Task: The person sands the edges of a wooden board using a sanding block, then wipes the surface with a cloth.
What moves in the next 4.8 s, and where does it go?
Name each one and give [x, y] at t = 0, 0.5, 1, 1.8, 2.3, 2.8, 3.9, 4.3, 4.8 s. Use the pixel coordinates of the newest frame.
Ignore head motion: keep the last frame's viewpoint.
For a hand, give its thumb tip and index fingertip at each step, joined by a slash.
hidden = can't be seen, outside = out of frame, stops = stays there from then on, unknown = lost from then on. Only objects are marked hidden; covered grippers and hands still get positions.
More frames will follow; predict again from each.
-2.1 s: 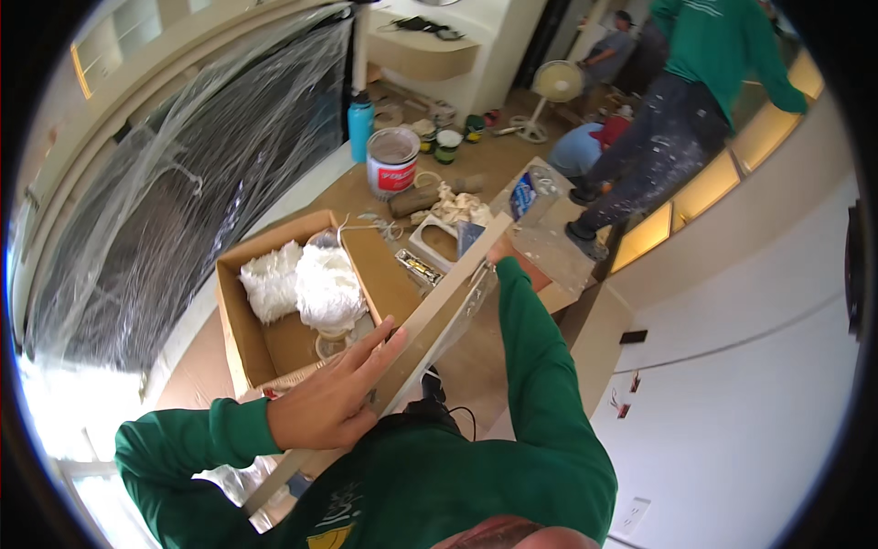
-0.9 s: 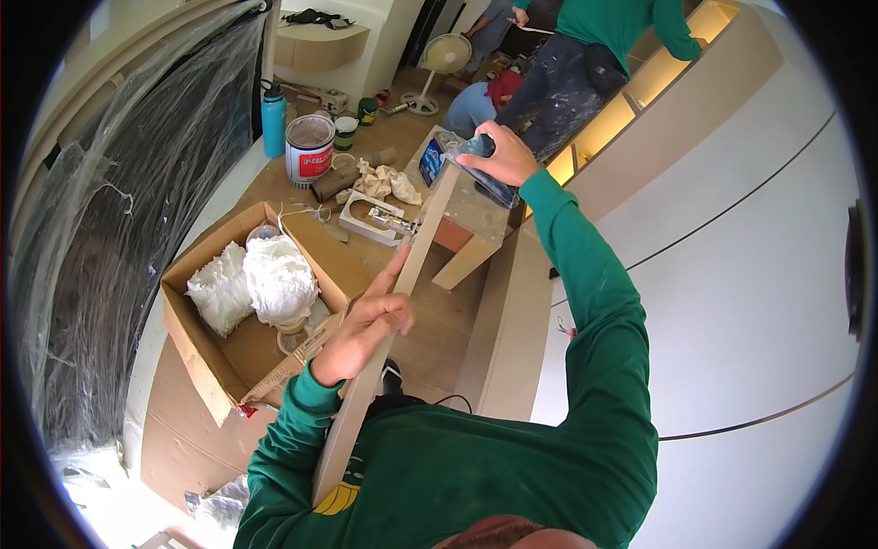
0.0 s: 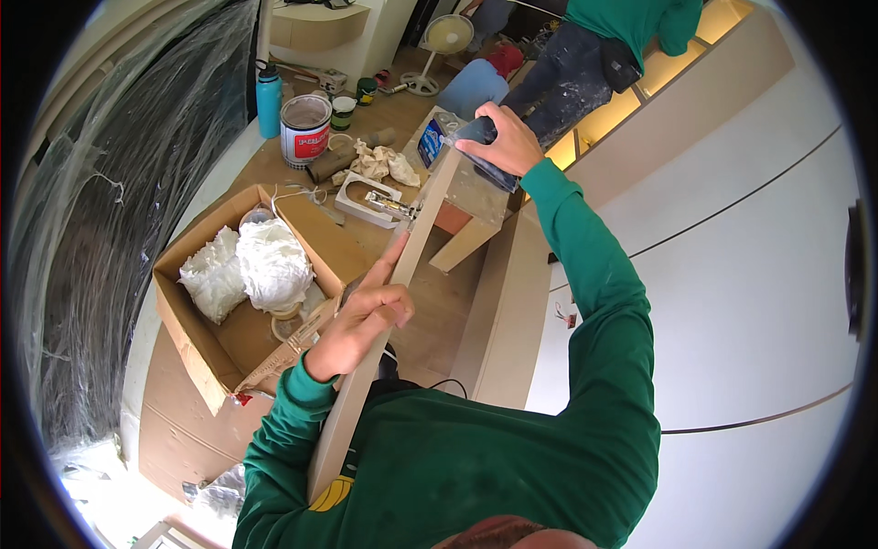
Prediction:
dark sanding block: [479, 141] [480, 145] [479, 150] [473, 171] [491, 148] [481, 143] [468, 152] [468, 153] [460, 169]
right hand: [460, 145]/[480, 117] [459, 151]/[478, 124] [462, 154]/[480, 126] [453, 179]/[474, 144] [471, 148]/[495, 124] [459, 139]/[489, 120] [446, 156]/[473, 131] [448, 160]/[473, 133] [442, 171]/[466, 139]

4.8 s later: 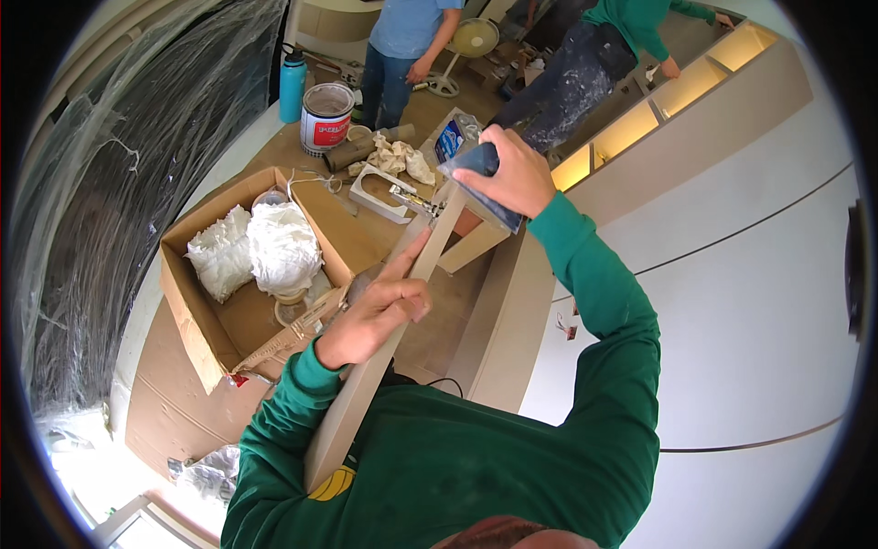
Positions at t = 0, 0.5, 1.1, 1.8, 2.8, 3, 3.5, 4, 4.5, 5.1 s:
beige wooden cabinet door with hinges: [413, 281] [411, 284] [411, 285] [411, 288] [408, 295] [394, 318] [366, 357] [366, 361] [366, 359] [364, 367]
dark sanding block: [477, 169] [478, 161] [474, 166] [493, 164] [475, 212] [483, 194] [458, 238] [455, 240] [455, 249] [447, 256]
left hand: [417, 306]/[412, 322] [415, 308]/[410, 323] [414, 308]/[411, 325] [415, 307]/[410, 325] [421, 309]/[415, 323] [399, 353]/[417, 343] [362, 415]/[368, 325] stops
right hand: [459, 170]/[486, 141] [461, 166]/[489, 137] [456, 172]/[482, 141] [474, 168]/[498, 140] [455, 215]/[483, 179] [462, 198]/[492, 167] [436, 247]/[467, 207] [433, 256]/[463, 213] [433, 254]/[464, 211] [426, 269]/[456, 225]

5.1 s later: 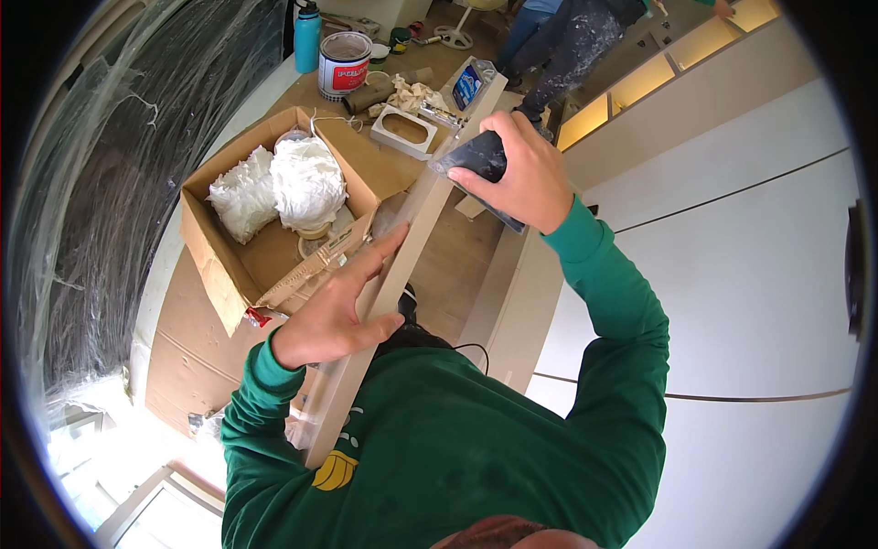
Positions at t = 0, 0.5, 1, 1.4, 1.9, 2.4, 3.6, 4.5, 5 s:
beige wooden cabinet door with hinges: [397, 269] [396, 271] [404, 261] [401, 262] [402, 264] [397, 266] [379, 291] [379, 293] hidden
dark sanding block: [477, 162] [469, 185] [520, 97] [494, 111] [490, 116] [447, 175] [446, 235] [452, 233] [449, 244]
left hand: [396, 323]/[404, 230] [398, 323]/[405, 232] [394, 324]/[407, 227] [399, 324]/[404, 231] [401, 325]/[407, 232] [402, 327]/[406, 232] [365, 402]/[362, 293] [367, 401]/[366, 292] unknown
right hand: [457, 175]/[485, 132] [446, 204]/[474, 156] [500, 91]/[532, 77] [472, 118]/[500, 87] [470, 122]/[496, 91] [428, 194]/[450, 141] [420, 246]/[451, 195] [427, 237]/[459, 187] [421, 259]/[454, 208]

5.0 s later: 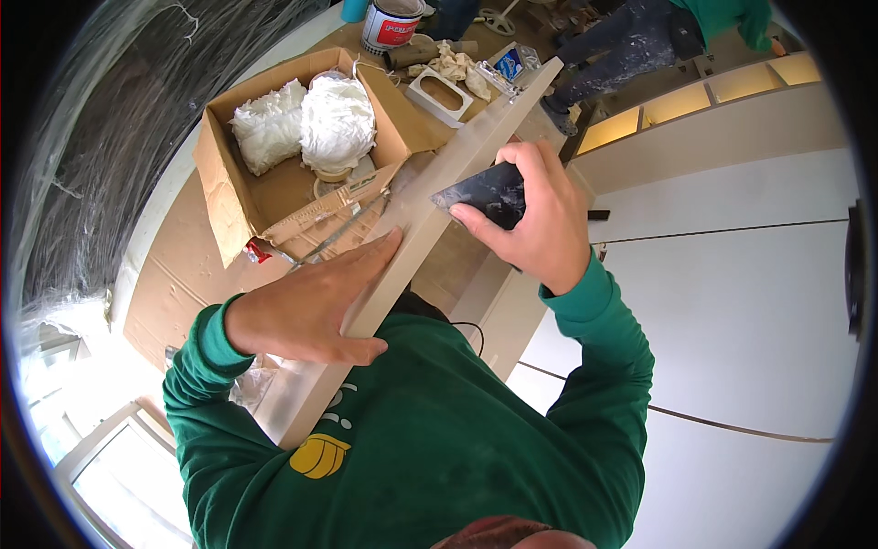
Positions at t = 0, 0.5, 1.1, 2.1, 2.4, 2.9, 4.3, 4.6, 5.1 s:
beige wooden cabinet door with hinges: hidden hidden [409, 235] [334, 369] [327, 375] [323, 375] [318, 380] [320, 379] [315, 386]
dark sanding block: [491, 196] [494, 191] [519, 151] [478, 193] [468, 200] [462, 213] [484, 194] [475, 212] [456, 240]
right hand: [460, 207]/[503, 162] [466, 203]/[506, 154] [493, 153]/[531, 115] [456, 185]/[503, 146] [435, 205]/[483, 159] [431, 217]/[479, 171] [449, 194]/[497, 152] [441, 215]/[489, 170] [424, 245]/[473, 199]

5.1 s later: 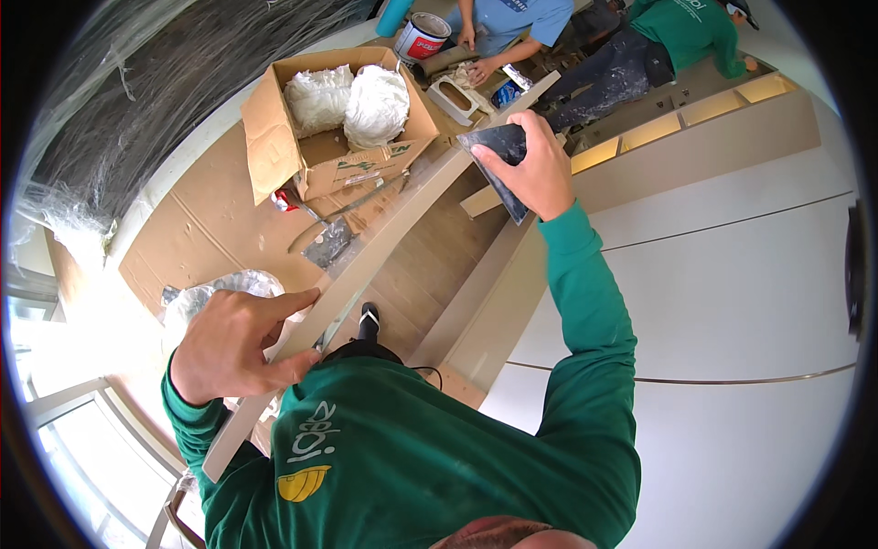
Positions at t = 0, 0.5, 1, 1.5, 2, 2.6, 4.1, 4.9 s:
beige wooden cabinet door with hinges: [383, 240] [380, 242] [378, 244] [375, 247] [370, 255] [370, 256] stops
dark sanding block: [499, 152] [486, 165] [492, 165] [476, 176] [476, 182] [483, 180] [473, 196] [485, 191]
left hand: [305, 364]/[307, 300] [306, 364]/[308, 300] [308, 364]/[309, 301] [309, 364]/[308, 300] [313, 361]/[311, 300] [307, 362]/[315, 295] [318, 369]/[319, 297] [321, 369]/[321, 297]
right hand: [478, 152]/[512, 127] [462, 168]/[498, 134] [465, 168]/[501, 136] [445, 187]/[483, 148] [451, 186]/[487, 150] [456, 180]/[496, 147] [444, 203]/[482, 162] [457, 194]/[487, 165]

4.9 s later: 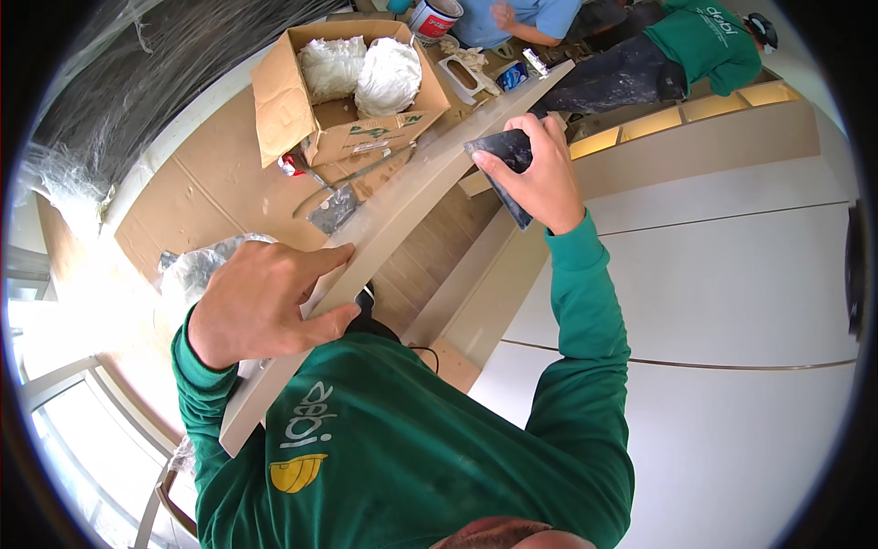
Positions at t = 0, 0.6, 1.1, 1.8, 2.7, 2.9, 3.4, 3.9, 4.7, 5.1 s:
beige wooden cabinet door with hinges: [395, 213] [395, 214] [398, 213] [395, 213] [394, 215] [396, 216] [397, 215] [393, 219] [355, 258] [343, 259]
dark sanding block: [505, 156] [496, 168] [492, 178] [492, 180] [486, 192] [511, 161] [491, 175] [474, 191] [463, 191] [421, 221]
left hand: [342, 321]/[342, 249] [341, 322]/[344, 250] [344, 323]/[348, 252] [346, 324]/[350, 256] [353, 327]/[353, 258] [356, 330]/[355, 261] [360, 332]/[356, 273] [360, 329]/[359, 268] [284, 285]/[260, 301] [276, 274]/[256, 296]
right hand: [478, 157]/[507, 132] [464, 174]/[500, 147] [459, 183]/[497, 152] [459, 181]/[498, 154] [453, 198]/[490, 167] [485, 157]/[520, 138] [462, 174]/[500, 149] [447, 190]/[485, 159] [428, 190]/[472, 164] [382, 230]/[430, 193]

